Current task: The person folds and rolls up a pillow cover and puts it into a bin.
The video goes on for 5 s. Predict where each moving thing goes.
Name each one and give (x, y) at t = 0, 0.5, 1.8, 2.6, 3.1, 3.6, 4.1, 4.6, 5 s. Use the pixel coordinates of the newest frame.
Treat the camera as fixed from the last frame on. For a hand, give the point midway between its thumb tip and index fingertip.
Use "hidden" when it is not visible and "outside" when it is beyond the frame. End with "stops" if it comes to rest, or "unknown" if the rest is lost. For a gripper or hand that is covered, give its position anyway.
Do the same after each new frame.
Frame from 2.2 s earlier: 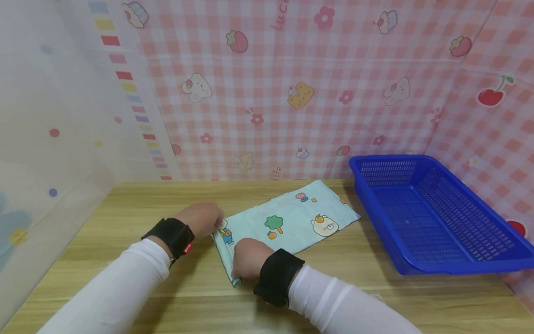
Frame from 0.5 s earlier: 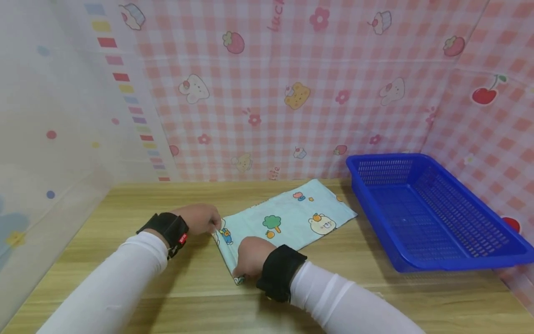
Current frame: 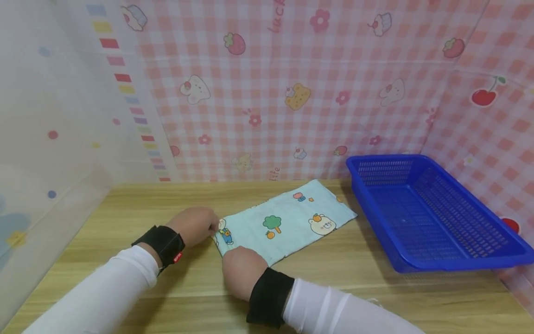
left hand: (214, 231) (215, 227) (220, 226) (224, 224) stops

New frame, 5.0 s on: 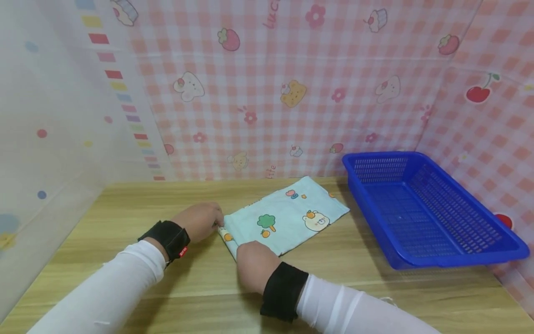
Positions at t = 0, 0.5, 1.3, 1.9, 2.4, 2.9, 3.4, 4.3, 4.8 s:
left hand: (221, 225) (225, 221) (223, 226) (226, 224) (229, 222) (230, 223) (229, 224) (234, 221) (229, 224)
right hand: (244, 261) (250, 261) (249, 258) (252, 258) (255, 258) (252, 256) (249, 262) (260, 258) (257, 254)

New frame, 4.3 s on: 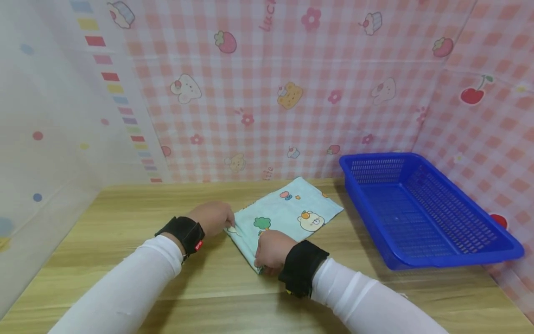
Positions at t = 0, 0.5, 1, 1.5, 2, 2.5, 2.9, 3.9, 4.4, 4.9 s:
right hand: (257, 260) (255, 255) (251, 265) (255, 259) (261, 258) (261, 255) (259, 256) (265, 257) (268, 252) (262, 255)

